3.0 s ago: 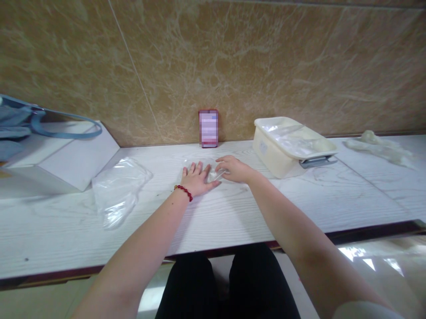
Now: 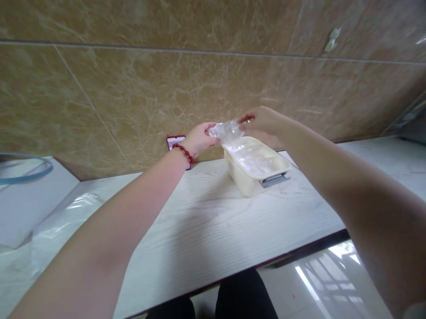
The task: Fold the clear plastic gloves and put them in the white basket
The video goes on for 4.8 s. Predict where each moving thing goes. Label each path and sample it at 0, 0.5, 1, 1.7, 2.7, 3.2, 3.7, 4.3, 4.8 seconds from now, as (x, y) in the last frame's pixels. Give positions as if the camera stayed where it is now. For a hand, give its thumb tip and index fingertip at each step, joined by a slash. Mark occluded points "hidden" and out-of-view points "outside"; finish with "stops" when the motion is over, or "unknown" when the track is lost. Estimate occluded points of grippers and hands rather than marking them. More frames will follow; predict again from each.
clear plastic glove: (226, 132) (242, 143) (241, 146) (242, 150) hidden hidden hidden hidden hidden
clear plastic glove: hidden hidden hidden hidden (69, 229) (69, 229) (71, 226) (75, 233) (38, 247)
left hand: (221, 142)/(218, 125) (236, 148)/(233, 138) (236, 155)/(229, 147) (216, 139)/(216, 140) (51, 270)/(60, 250) (80, 239)/(83, 231) (88, 220)/(94, 219) (59, 221)/(70, 210) outside
right hand: (239, 125)/(239, 124) (251, 140)/(248, 134) (251, 148)/(247, 142) (263, 139)/(262, 139) (208, 212)/(205, 210) (212, 209)/(210, 206) stops

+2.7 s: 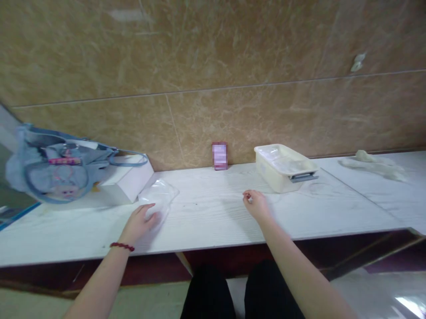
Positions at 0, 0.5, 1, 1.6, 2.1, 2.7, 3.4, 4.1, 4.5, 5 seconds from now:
clear plastic glove: (158, 198) (158, 198) (158, 196) (159, 201) (144, 203) (122, 215) (130, 214) (164, 200) (206, 183) (216, 158)
left hand: (156, 215)/(157, 206) (166, 202)/(165, 199) (167, 193)/(168, 195) (154, 191)/(157, 186) (117, 200)/(119, 198) (85, 218)/(85, 218) (106, 203)/(106, 203) (154, 180)/(154, 182) (197, 162)/(194, 162) (204, 151)/(203, 150)
right hand: (245, 197)/(242, 196) (247, 196)/(246, 195) (247, 196)/(245, 196) (247, 196)/(245, 195) (247, 197)/(245, 195) (247, 197)/(246, 195) (118, 217)/(128, 202) (182, 173)/(182, 174) unknown

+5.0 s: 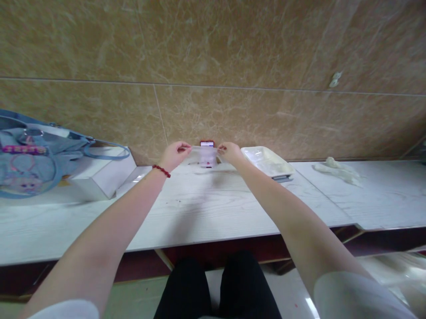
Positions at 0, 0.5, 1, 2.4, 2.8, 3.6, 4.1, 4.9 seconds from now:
clear plastic glove: (203, 157) (205, 184) (207, 189) (205, 182) (205, 183) (208, 185) stops
left hand: (191, 149)/(190, 148) (197, 197)/(198, 197) (200, 207)/(199, 206) (218, 200)/(215, 186) (219, 202)/(219, 189) (208, 186)/(210, 187) (203, 186)/(207, 187) (210, 190)/(210, 185)
right hand: (219, 151)/(218, 150) (220, 191)/(217, 190) (229, 183)/(227, 181) (222, 182)/(224, 174) (222, 181)/(225, 174) (218, 190)/(216, 180) (221, 191)/(217, 188) (219, 189)/(216, 184)

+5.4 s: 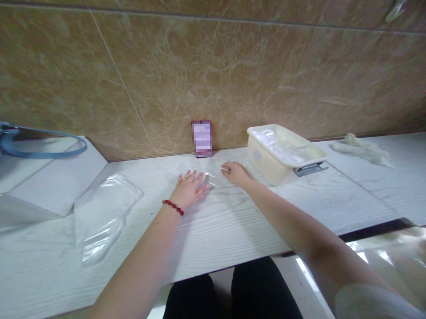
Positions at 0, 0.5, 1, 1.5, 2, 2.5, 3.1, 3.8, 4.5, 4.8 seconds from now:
clear plastic glove: (206, 180) (200, 178) (200, 178) (200, 178) (199, 178) (197, 177) (198, 177) (197, 185) (194, 188) (194, 188)
right hand: (222, 169)/(221, 167) (212, 160)/(214, 158) (211, 158)/(214, 157) (213, 157)/(215, 157) (214, 157)/(214, 158) (212, 156)/(210, 152) (215, 154)/(215, 150) (199, 239)/(194, 210) (190, 222)/(184, 205) (185, 245)/(178, 223)

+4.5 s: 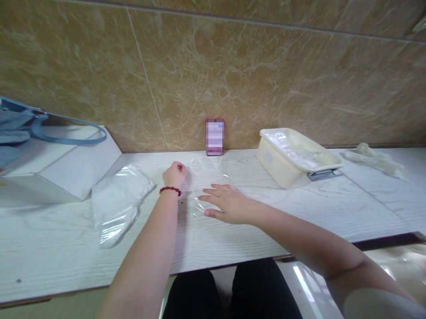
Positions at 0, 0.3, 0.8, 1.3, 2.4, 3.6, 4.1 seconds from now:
clear plastic glove: (206, 184) (206, 184) (202, 183) (202, 186) (203, 186) (215, 185) (219, 189)
left hand: (184, 167)/(184, 167) (184, 170)/(179, 160) (182, 162)/(175, 156) (178, 161)/(182, 161) (197, 181)/(194, 175) (226, 222)/(224, 204) (228, 216)/(226, 206)
right hand: (205, 215)/(198, 199) (199, 237)/(191, 216) (190, 171)/(187, 157) (198, 168)/(196, 169) (217, 173)/(210, 175) (240, 205)/(236, 204) (244, 212)/(241, 213)

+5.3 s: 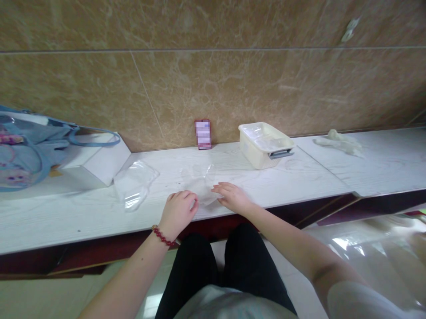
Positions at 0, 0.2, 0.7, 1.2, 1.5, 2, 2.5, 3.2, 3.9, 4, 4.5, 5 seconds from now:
clear plastic glove: (201, 186) (201, 187) (200, 180) (197, 174) (198, 175) (199, 176) (200, 175) (196, 175) (204, 176) (203, 176) (206, 173) (205, 182)
left hand: (196, 203)/(197, 203) (187, 212)/(192, 208) (185, 184)/(185, 186) (185, 175)/(184, 178) (185, 176)/(184, 176) (186, 173)/(187, 170) (200, 177)/(205, 172) (186, 182)/(186, 173) (210, 188)/(205, 178) (210, 188)/(205, 178) (203, 170)/(205, 173) (195, 177)/(204, 176)
right hand: (219, 200)/(211, 192) (221, 201)/(216, 199) (218, 178)/(215, 178) (211, 168)/(214, 169) (212, 168)/(215, 168) (214, 168)/(215, 165) (203, 175)/(199, 169) (202, 174)/(208, 165) (214, 186)/(212, 187) (214, 185)/(213, 187) (212, 174)/(216, 155) (214, 180)/(213, 182)

